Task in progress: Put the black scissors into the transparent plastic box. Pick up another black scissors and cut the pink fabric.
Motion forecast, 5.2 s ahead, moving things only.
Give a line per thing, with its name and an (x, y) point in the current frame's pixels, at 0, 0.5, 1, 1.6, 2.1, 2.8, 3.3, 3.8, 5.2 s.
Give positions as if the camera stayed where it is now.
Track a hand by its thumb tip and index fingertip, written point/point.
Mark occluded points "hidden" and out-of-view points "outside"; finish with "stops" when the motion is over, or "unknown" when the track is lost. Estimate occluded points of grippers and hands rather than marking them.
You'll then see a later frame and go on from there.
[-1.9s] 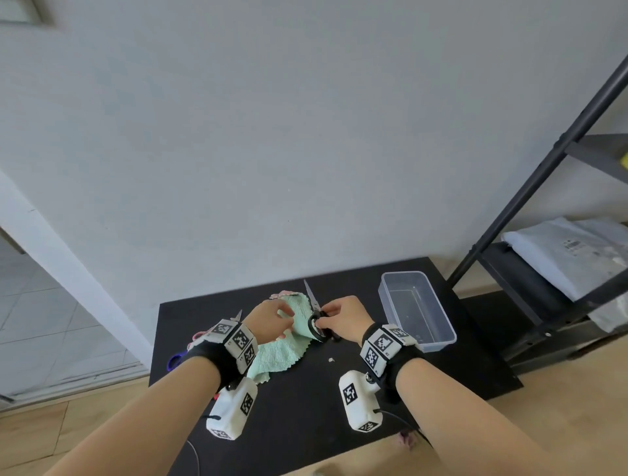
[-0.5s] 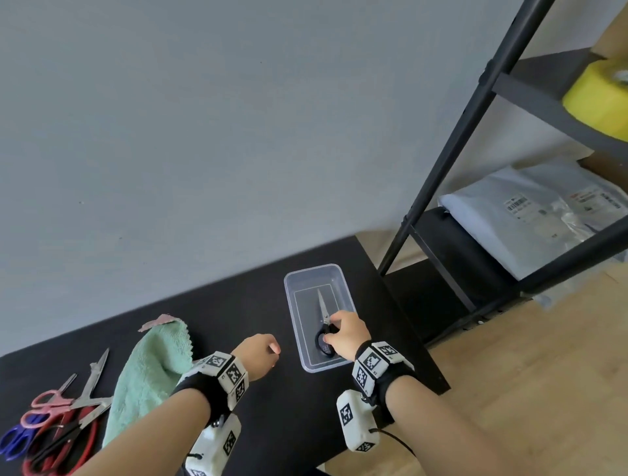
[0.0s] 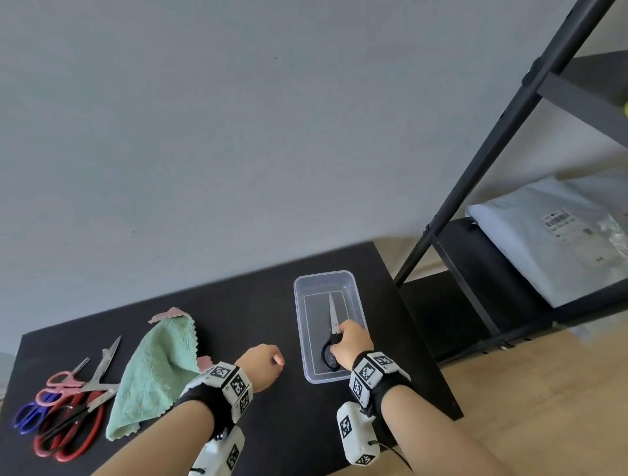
black scissors with thin handles: (78, 413) (78, 413) (78, 413) (78, 413) (78, 413) (68, 426) (29, 447) outside (50, 356)
left hand: (275, 362)/(281, 363) (257, 369)/(265, 374) (181, 386)/(192, 386) (26, 450)/(45, 449) (9, 453)/(21, 444) (51, 424)/(49, 429) (3, 463)/(4, 465) outside outside/(17, 358)
right hand: (336, 344)/(340, 332) (337, 339)/(337, 334) (264, 350)/(274, 336) (121, 410)/(136, 388) (88, 423)/(97, 409) (81, 427)/(87, 413) (49, 442)/(58, 437) outside/(2, 438) (66, 392)/(61, 383)

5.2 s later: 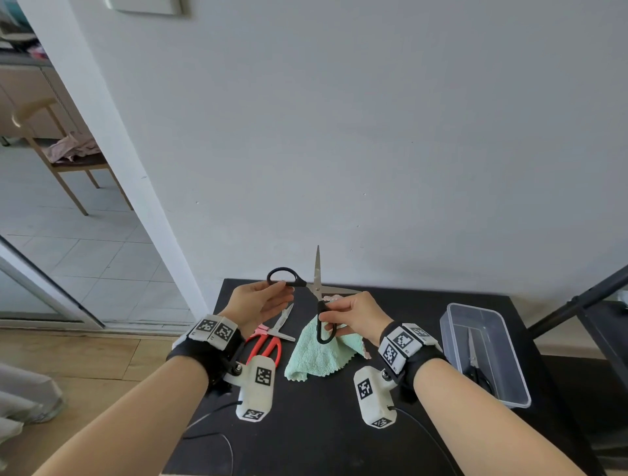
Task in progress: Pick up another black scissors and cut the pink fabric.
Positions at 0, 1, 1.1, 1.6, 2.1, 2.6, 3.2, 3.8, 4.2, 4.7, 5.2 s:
black scissors with thin handles: (314, 291) (273, 327) (277, 330) (300, 315) (308, 304) (318, 281) (322, 278) (298, 272) (314, 276) (313, 280) (298, 277)
pink and green fabric: (324, 350) (324, 350) (324, 350) (331, 330) (336, 320) (341, 308) (332, 312) (334, 318) (322, 308) (319, 317) (336, 316)
left hand: (283, 283)/(288, 285) (276, 328)/(276, 328) (280, 329)/(280, 331) (303, 316)/(302, 319) (311, 304)/(308, 307) (322, 283)/(318, 286) (325, 279)/(322, 283) (299, 270)/(298, 273) (316, 277)/(314, 279) (316, 282)/(312, 285) (299, 276)/(297, 278)
right hand: (321, 319)/(317, 312) (335, 346)/(335, 338) (343, 342)/(344, 334) (347, 300)/(344, 296) (345, 285)/(345, 290) (329, 276)/(331, 282) (326, 287)/(331, 289) (345, 295)/(344, 292) (325, 277)/(325, 279) (321, 289)/(322, 291) (345, 305)/(345, 298)

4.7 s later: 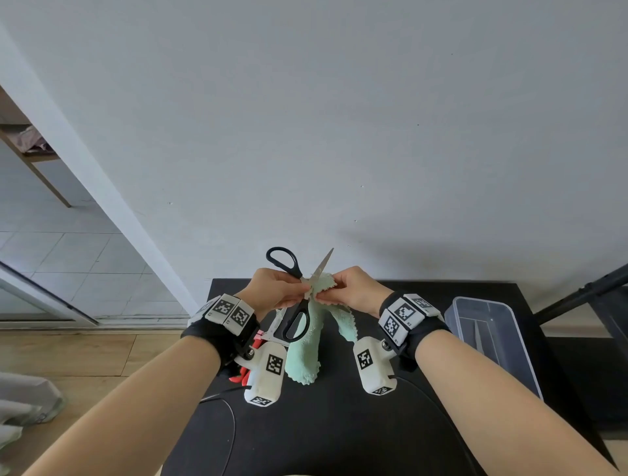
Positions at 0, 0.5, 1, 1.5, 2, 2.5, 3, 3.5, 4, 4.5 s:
black scissors with thin handles: (306, 287) (290, 282) (305, 264) (308, 267) (306, 272) (299, 265) (310, 273) (304, 274) (294, 286) (292, 293)
pink and green fabric: (314, 331) (334, 327) (302, 308) (302, 300) (316, 303) (330, 299) (320, 312) (326, 302) (345, 289) (332, 314)
left hand: (310, 288)/(306, 291) (291, 281)/(289, 283) (304, 263)/(304, 265) (306, 269)/(306, 269) (304, 275)/(303, 274) (297, 266)/(299, 265) (310, 272)/(306, 273) (302, 273)/(300, 276) (296, 285)/(292, 289) (295, 295)/(286, 302)
right hand: (316, 296)/(318, 295) (343, 310)/(343, 302) (320, 275)/(314, 272) (319, 266)/(312, 266) (334, 269)/(330, 271) (333, 272)/(327, 269) (321, 269)/(317, 271) (345, 272)/(340, 270) (346, 254)/(346, 253) (301, 286)/(305, 286)

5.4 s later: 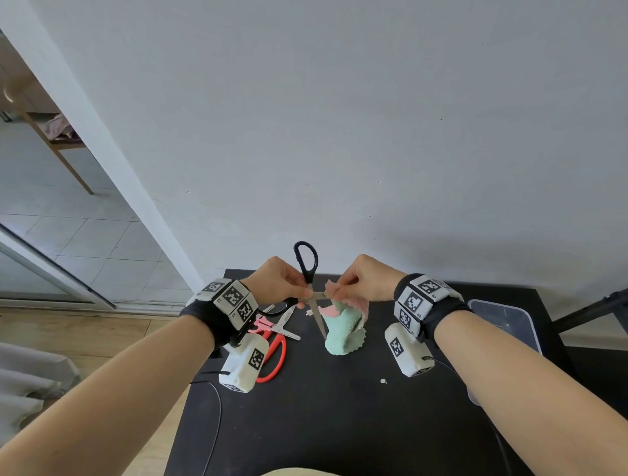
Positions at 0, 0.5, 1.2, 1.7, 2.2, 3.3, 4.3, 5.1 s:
black scissors with thin handles: (309, 293) (299, 292) (311, 296) (309, 296) (298, 278) (312, 270) (300, 266) (311, 272)
pink and green fabric: (344, 324) (367, 309) (337, 328) (345, 327) (347, 300) (318, 308) (330, 294) (322, 301)
left hand: (311, 292)/(310, 298) (301, 289)/(298, 297) (314, 299)/(311, 304) (308, 294)/(308, 300) (299, 280)/(298, 287) (315, 268)/(312, 274) (302, 264)/(299, 267) (313, 273)/(307, 274)
right hand: (330, 294)/(336, 300) (347, 274)/(353, 280) (316, 304)/(326, 307) (337, 298)/(338, 301) (358, 269)/(355, 269) (320, 267)/(315, 267) (329, 258)/(323, 255) (319, 268)/(314, 267)

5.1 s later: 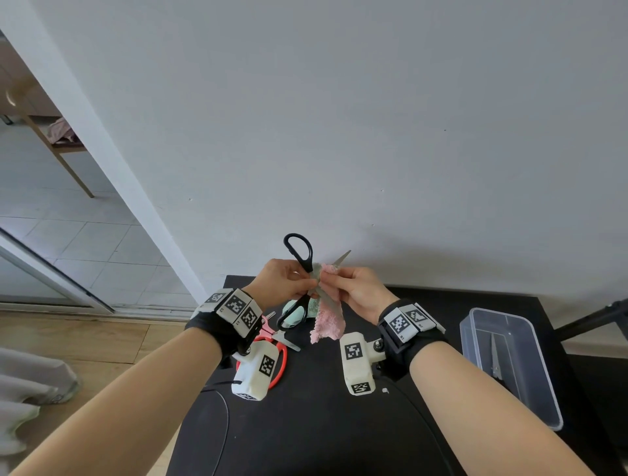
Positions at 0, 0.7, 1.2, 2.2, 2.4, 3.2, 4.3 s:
black scissors with thin handles: (313, 281) (299, 288) (276, 277) (325, 264) (327, 266) (351, 271) (345, 288)
pink and green fabric: (325, 310) (324, 302) (333, 314) (324, 346) stops
left hand: (315, 282)/(310, 282) (304, 288)/(298, 289) (277, 276)/(277, 279) (327, 260)/(323, 263) (329, 263)/(327, 264) (308, 271)/(318, 274) (331, 312)/(335, 304)
right hand: (321, 276)/(316, 275) (328, 269)/(323, 270) (341, 287)/(339, 286) (328, 293)/(325, 286) (332, 294)/(327, 292) (354, 298)/(350, 294) (334, 306)/(338, 292)

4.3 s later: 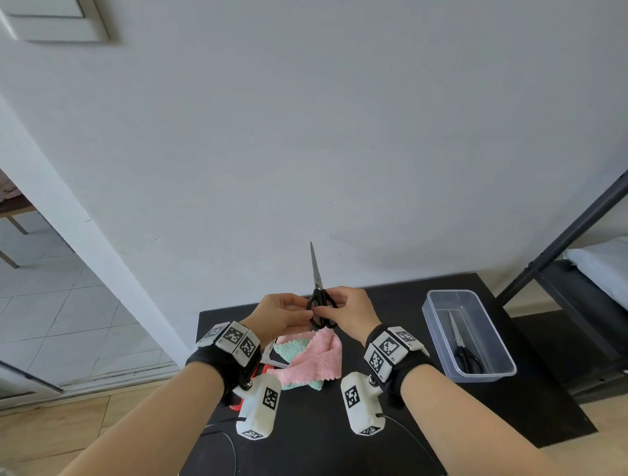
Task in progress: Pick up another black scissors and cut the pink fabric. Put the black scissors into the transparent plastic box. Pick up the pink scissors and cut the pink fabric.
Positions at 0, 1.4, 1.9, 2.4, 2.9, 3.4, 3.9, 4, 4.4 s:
black scissors with thin handles: (320, 292) (472, 340) (467, 342) stops
left hand: (312, 315)/(314, 308) (416, 355)/(425, 363) (421, 356)/(425, 362) (405, 352)/(409, 360) (330, 352)/(328, 359) (229, 376)/(232, 384) (227, 356)/(228, 355) (230, 353)/(229, 351) (232, 350)/(236, 346)
right hand: (313, 311)/(314, 298) (477, 354)/(473, 345) (471, 354)/(474, 355) (470, 334)/(473, 340) (395, 331)/(395, 335) (294, 355)/(299, 361) (280, 363)/(282, 357) (278, 363)/(280, 357) (276, 362)/(280, 365)

